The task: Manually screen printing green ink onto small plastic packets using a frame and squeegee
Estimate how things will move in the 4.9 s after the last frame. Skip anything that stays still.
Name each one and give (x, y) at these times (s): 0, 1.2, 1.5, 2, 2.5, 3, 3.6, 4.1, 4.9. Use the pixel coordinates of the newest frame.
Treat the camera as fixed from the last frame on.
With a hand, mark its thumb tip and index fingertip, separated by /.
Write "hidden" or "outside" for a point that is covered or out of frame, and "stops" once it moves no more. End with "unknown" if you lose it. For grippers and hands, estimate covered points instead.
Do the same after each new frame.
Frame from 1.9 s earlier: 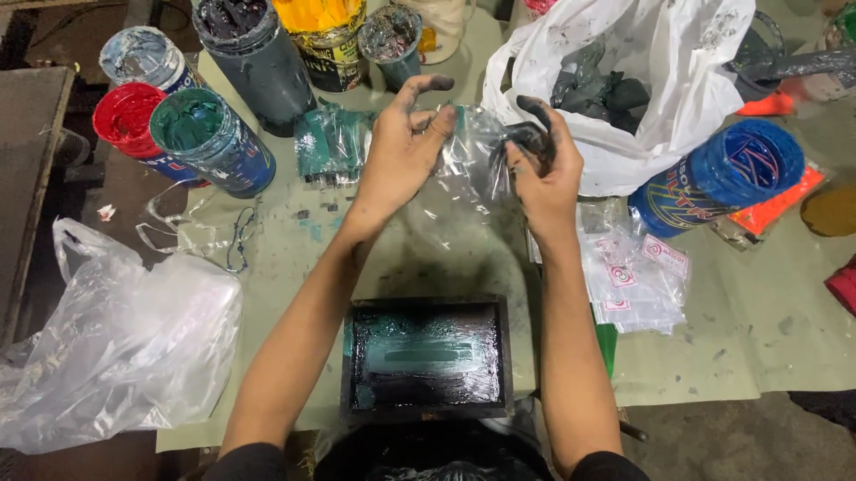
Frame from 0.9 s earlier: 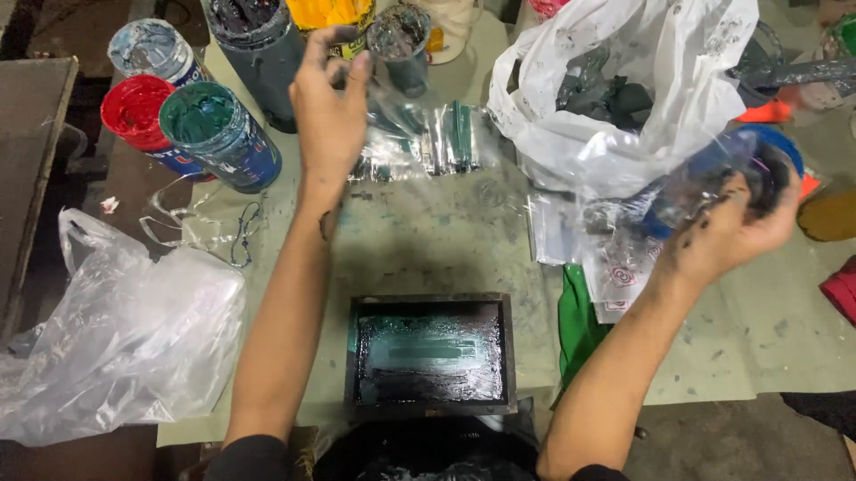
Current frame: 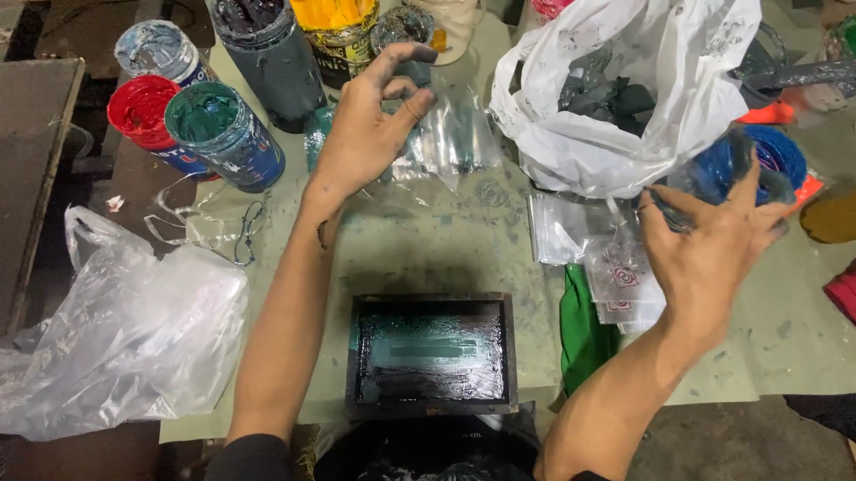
clear plastic packet strip: (515, 158) (478, 147) (490, 148) (519, 143) (443, 208) (411, 230) (407, 245) stops
dark ink-stained rag: (716, 180) (546, 81) (558, 73) (604, 32) (557, 121) (514, 160) (452, 215) (477, 192) (440, 289)
left hand: (437, 89)/(434, 58) (450, 106)/(446, 53) (409, 76)/(431, 40) (485, 257)/(461, 70) (384, 219)/(378, 126) (363, 236)/(365, 166) (364, 229)/(366, 202) (369, 233)/(366, 207) (356, 223)/(355, 201)
right hand: (642, 199)/(667, 180) (613, 38)/(604, 10) (634, 21)/outside outside (567, 95)/(561, 96) (497, 149)/(501, 145) (443, 217)/(433, 203) (465, 194)/(457, 181) (434, 303)/(422, 291)

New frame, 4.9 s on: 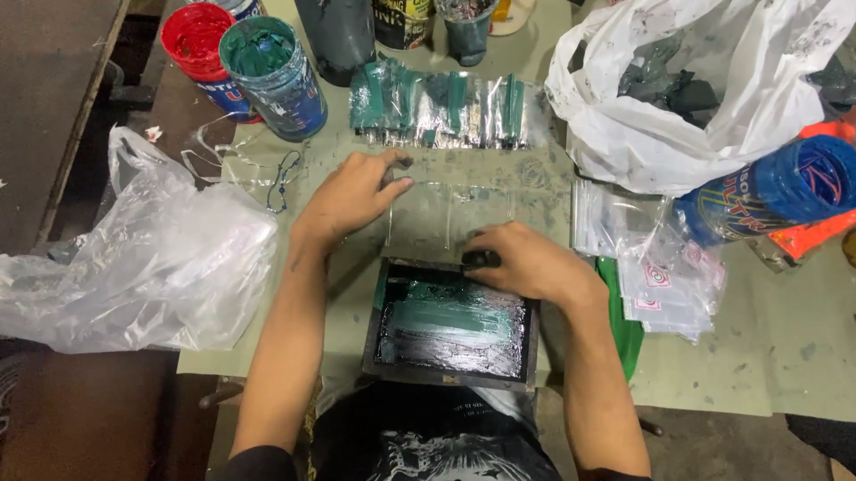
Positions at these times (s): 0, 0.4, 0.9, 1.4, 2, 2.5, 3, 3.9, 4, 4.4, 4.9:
clear plastic packet strip: (448, 216) (451, 217) (395, 228) stops
wooden screen printing frame: (452, 325) (455, 327) (466, 173) (456, 164) (465, 178) (465, 182) (458, 193) (431, 178) (414, 183) (357, 204) (352, 212)
dark ink-stained rag: (481, 259) (471, 269) (543, 143) (547, 132) (513, 114) (548, 103) (540, 101) (507, 71) (486, 79) (409, 112) (390, 124)
left hand: (403, 182)/(403, 160) (401, 165)/(397, 139) (358, 109)/(381, 133) (401, 148)/(378, 117) (415, 161)/(398, 125) (413, 160)/(398, 126) (418, 168)/(408, 134) (370, 143)/(378, 145) (356, 148)/(315, 175) (309, 179)/(302, 166) (310, 176)/(301, 170)
right hand: (474, 273)/(462, 260) (466, 292)/(461, 281) (521, 154)/(526, 136) (523, 125)/(527, 121) (497, 114)/(506, 114) (518, 97)/(519, 97) (514, 101)/(517, 90) (497, 62)/(496, 51) (470, 71)/(470, 61) (388, 106)/(389, 92) (371, 121)/(368, 108)

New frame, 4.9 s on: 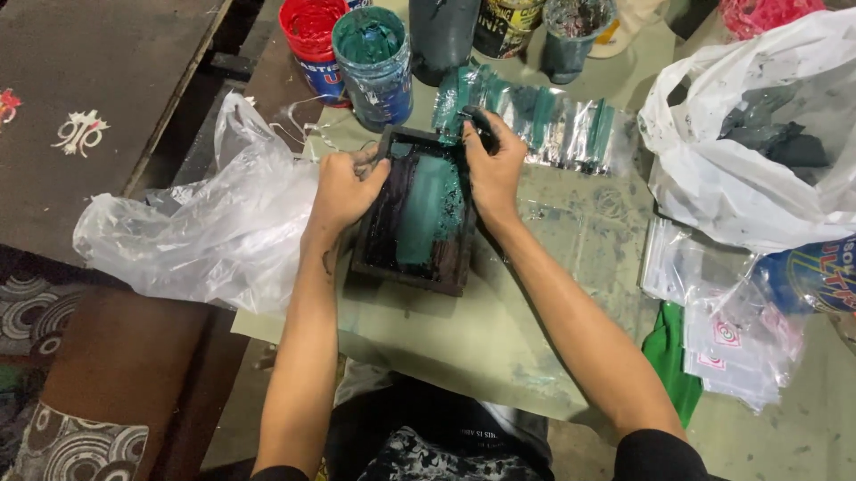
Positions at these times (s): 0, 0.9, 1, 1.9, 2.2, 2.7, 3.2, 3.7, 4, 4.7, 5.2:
wooden screen printing frame: (419, 210) (465, 200) (438, 203) (416, 214) stops
dark ink-stained rag: (480, 130) (545, 103) (513, 116) (469, 139) (463, 145) (442, 153) (435, 163) (430, 208) (432, 155) (438, 158) (421, 211)
left hand: (388, 168)/(378, 161) (427, 139)/(423, 124) (398, 150)/(402, 130) (384, 172)/(376, 164) (384, 173)/(374, 163) (392, 167)/(374, 157) (388, 164)/(377, 157) (383, 164)/(376, 160) stops
right hand: (462, 124)/(462, 111) (536, 99)/(538, 81) (496, 112)/(497, 95) (454, 135)/(450, 124) (449, 143)/(444, 130) (437, 181)/(423, 166) (428, 178)/(430, 176) (429, 221)/(425, 216) (422, 171)/(427, 173) (432, 177)/(432, 175) (424, 220)/(420, 220)

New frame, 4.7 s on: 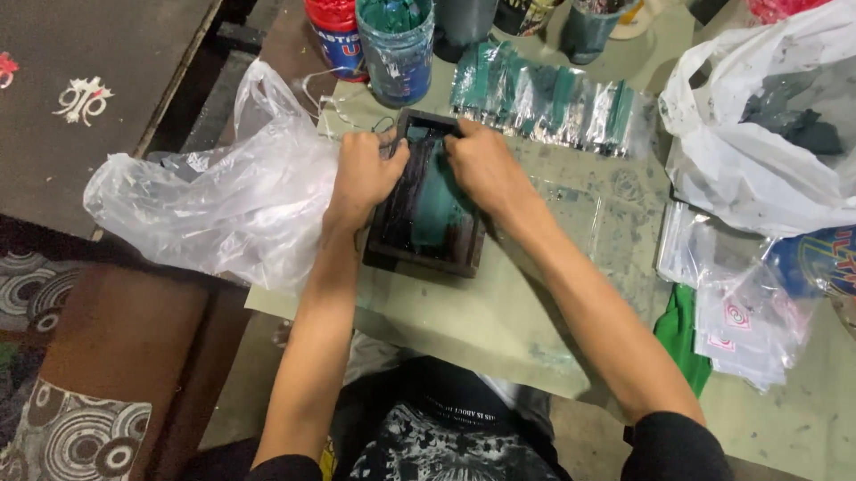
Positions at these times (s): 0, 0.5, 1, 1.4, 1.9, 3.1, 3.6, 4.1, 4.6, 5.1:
wooden screen printing frame: (431, 192) (433, 192) (434, 193) (430, 187) (396, 153) (442, 192) stops
dark ink-stained rag: (457, 135) (439, 188) (530, 129) (540, 141) (529, 141) (530, 145) (473, 129) (469, 135) (461, 133) (438, 197)
left hand: (403, 141)/(395, 138) (404, 141)/(394, 139) (414, 141)/(399, 139) (394, 147)/(386, 137) (373, 122)/(373, 106) (405, 148)/(397, 147) stops
right hand: (451, 154)/(451, 152) (442, 197)/(438, 198) (512, 126)/(509, 122) (535, 127)/(531, 124) (519, 138)/(514, 127) (515, 144)/(505, 146) (461, 147)/(463, 141) (470, 157)/(467, 156) (454, 149)/(457, 157) (441, 210)/(434, 213)

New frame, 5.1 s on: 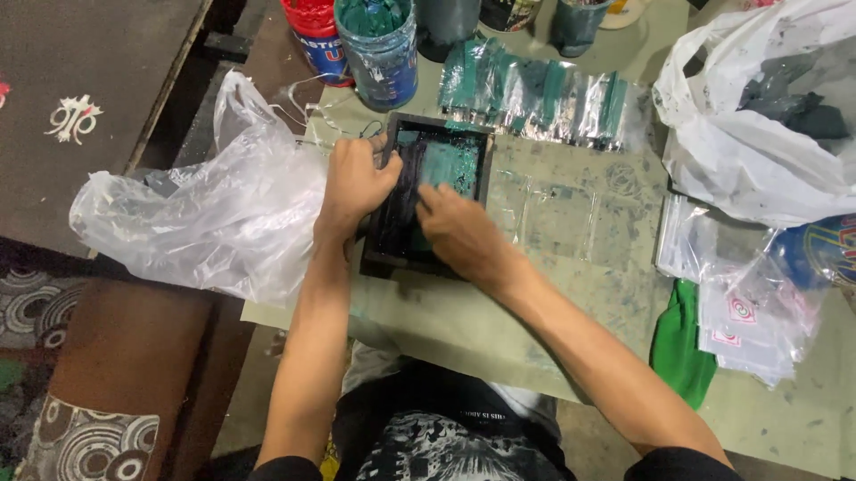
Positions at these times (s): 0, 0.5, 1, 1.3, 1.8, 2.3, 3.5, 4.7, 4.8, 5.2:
wooden screen printing frame: (429, 194) (424, 195) (425, 195) (424, 197) (425, 197) (424, 196) (390, 164) (379, 153) stops
dark ink-stained rag: (428, 200) (441, 138) (447, 164) (448, 151) (423, 194) (435, 139) (523, 129) (469, 181) (465, 181) (470, 163)
left hand: (394, 154)/(383, 149) (390, 155)/(380, 148) (392, 156)/(382, 146) (392, 158)/(382, 149) (393, 157)/(382, 147) (393, 158)/(382, 148) (363, 127)/(357, 109) (345, 121)/(337, 106) stops
right hand: (432, 213)/(426, 217) (436, 154)/(440, 155) (439, 188)/(441, 193) (450, 171)/(452, 180) (423, 205)/(426, 208) (433, 157)/(435, 159) (518, 126)/(512, 123) (464, 198)/(469, 200) (454, 197)/(458, 196) (472, 170)/(465, 159)

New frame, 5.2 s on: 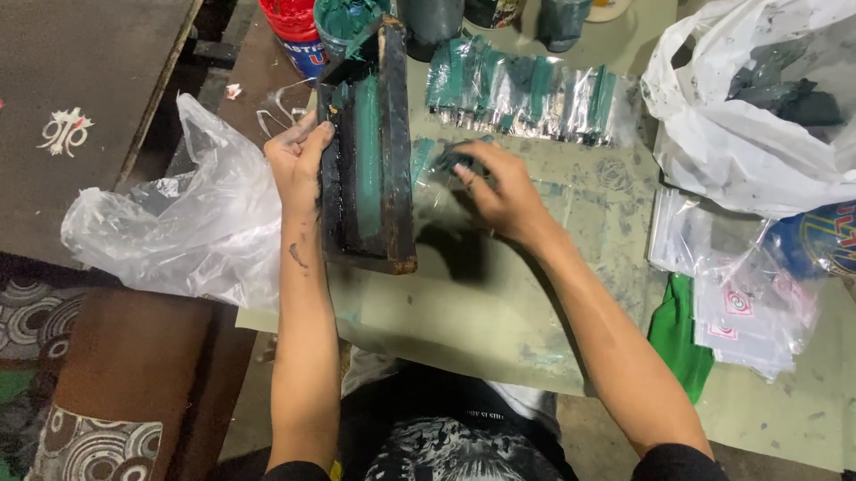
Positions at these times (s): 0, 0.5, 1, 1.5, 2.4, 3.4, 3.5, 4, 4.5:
wooden screen printing frame: (366, 152) (364, 149) (365, 151) (400, 143) (467, 179) (468, 190) stops
dark ink-stained rag: (455, 163) (551, 127) (460, 163) (527, 149) (572, 137) (552, 137) (548, 136) (544, 141) (539, 148)
left hand: (325, 124)/(320, 109) (327, 123)/(320, 103) (326, 123)/(322, 109) (357, 108)/(353, 88) (427, 125)/(419, 109) (428, 144)/(422, 150) (426, 146)/(420, 158) stops
right hand: (457, 170)/(450, 159) (544, 131)/(542, 126) (456, 178)/(456, 167) (532, 155)/(523, 147) (571, 135)/(558, 126) (552, 138)/(537, 141) (553, 138)/(538, 142) (545, 138)/(530, 141) (530, 149)/(522, 144)

